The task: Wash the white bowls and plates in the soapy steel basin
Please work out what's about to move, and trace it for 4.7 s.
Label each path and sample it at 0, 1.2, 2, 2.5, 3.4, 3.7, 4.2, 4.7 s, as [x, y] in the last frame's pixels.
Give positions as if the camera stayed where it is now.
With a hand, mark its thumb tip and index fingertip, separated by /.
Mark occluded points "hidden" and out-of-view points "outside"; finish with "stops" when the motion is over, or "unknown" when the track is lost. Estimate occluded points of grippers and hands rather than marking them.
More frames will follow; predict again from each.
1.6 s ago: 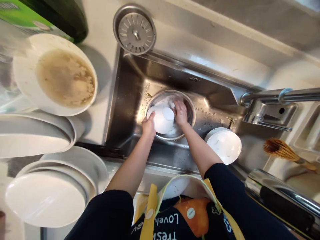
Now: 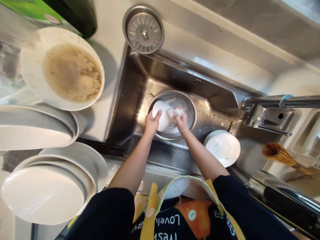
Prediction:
white shallow dish: [162, 115] [164, 114] [164, 116] [171, 113] [164, 118] [163, 117] [161, 119] [169, 121]
white dishcloth: [174, 114] [174, 113] [165, 108] [181, 120] [177, 110] [169, 113] [162, 113] [179, 108]
left hand: [161, 111]/[161, 111] [168, 120]/[166, 115] [169, 120]/[168, 119] [170, 123]/[170, 117] [166, 116]/[164, 116] [166, 118]/[164, 118] [168, 120]/[166, 119] [169, 117]/[168, 117]
right hand: [175, 114]/[173, 111] [173, 116]/[170, 111] [163, 107]/[163, 107] [178, 112]/[174, 113] [179, 114]/[179, 107] [167, 113]/[166, 109] [164, 113]/[161, 108] [175, 107]/[174, 108]

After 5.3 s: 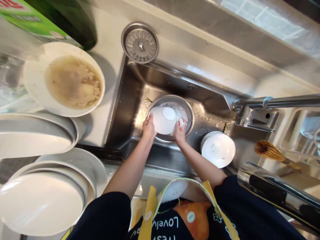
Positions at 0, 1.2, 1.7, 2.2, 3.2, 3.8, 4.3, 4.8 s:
white shallow dish: [163, 120] [175, 122] [173, 120] [174, 121] [172, 123] [170, 121] stops
white dishcloth: [181, 123] [190, 138] hidden hidden [168, 119] [175, 122] [173, 116] [176, 114]
left hand: [152, 114]/[155, 116] [168, 125]/[164, 121] [168, 128]/[163, 115] [166, 123]/[162, 114] [160, 118]/[164, 116] [164, 119]/[159, 112] unknown
right hand: [178, 123]/[179, 118] [191, 133]/[190, 132] unknown

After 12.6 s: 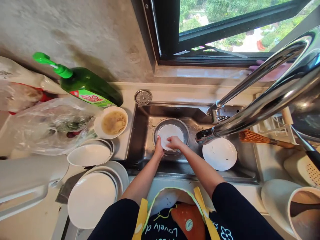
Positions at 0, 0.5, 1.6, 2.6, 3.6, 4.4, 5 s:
white shallow dish: [170, 137] [169, 137] [169, 137] [163, 134] [90, 190] [91, 195] [91, 195]
white dishcloth: [167, 141] [162, 139] [168, 145] [175, 141] hidden hidden hidden
left hand: [159, 136]/[165, 133] [157, 136]/[163, 134] [156, 136]/[163, 133] [165, 143]/[160, 131] [65, 211]/[72, 205] [73, 214]/[72, 203] unknown
right hand: [168, 146]/[168, 144] [162, 141]/[162, 140] [167, 147]/[166, 148] [174, 139]/[174, 132] [114, 179]/[115, 171] [145, 168]/[145, 166] [231, 154]/[235, 150]

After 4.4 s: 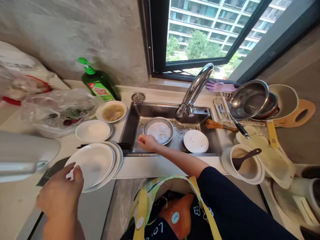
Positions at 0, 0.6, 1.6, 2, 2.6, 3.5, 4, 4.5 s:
white plate with green scraps: [196, 141] [193, 142] [188, 137] [183, 141] [179, 134] [169, 136] [164, 138] [160, 134]
right hand: [138, 142]/[138, 142] [203, 141]/[206, 139] [201, 138]/[199, 137] unknown

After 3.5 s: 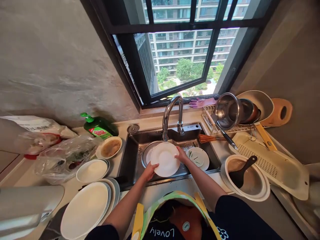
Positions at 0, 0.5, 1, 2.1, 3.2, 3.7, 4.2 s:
white plate with green scraps: [166, 159] [160, 161] [156, 158] [156, 154] [153, 152] [157, 155] [159, 155]
left hand: [160, 164]/[159, 158] [156, 166]/[155, 160] [154, 164]/[151, 158] [151, 159]/[148, 159] [163, 153]/[164, 151] [145, 162]/[142, 159] [146, 161]/[146, 160]
right hand: [176, 157]/[175, 148] [172, 159]/[173, 157] [174, 156]/[173, 157] [168, 153]/[167, 153] [165, 148]/[166, 151] unknown

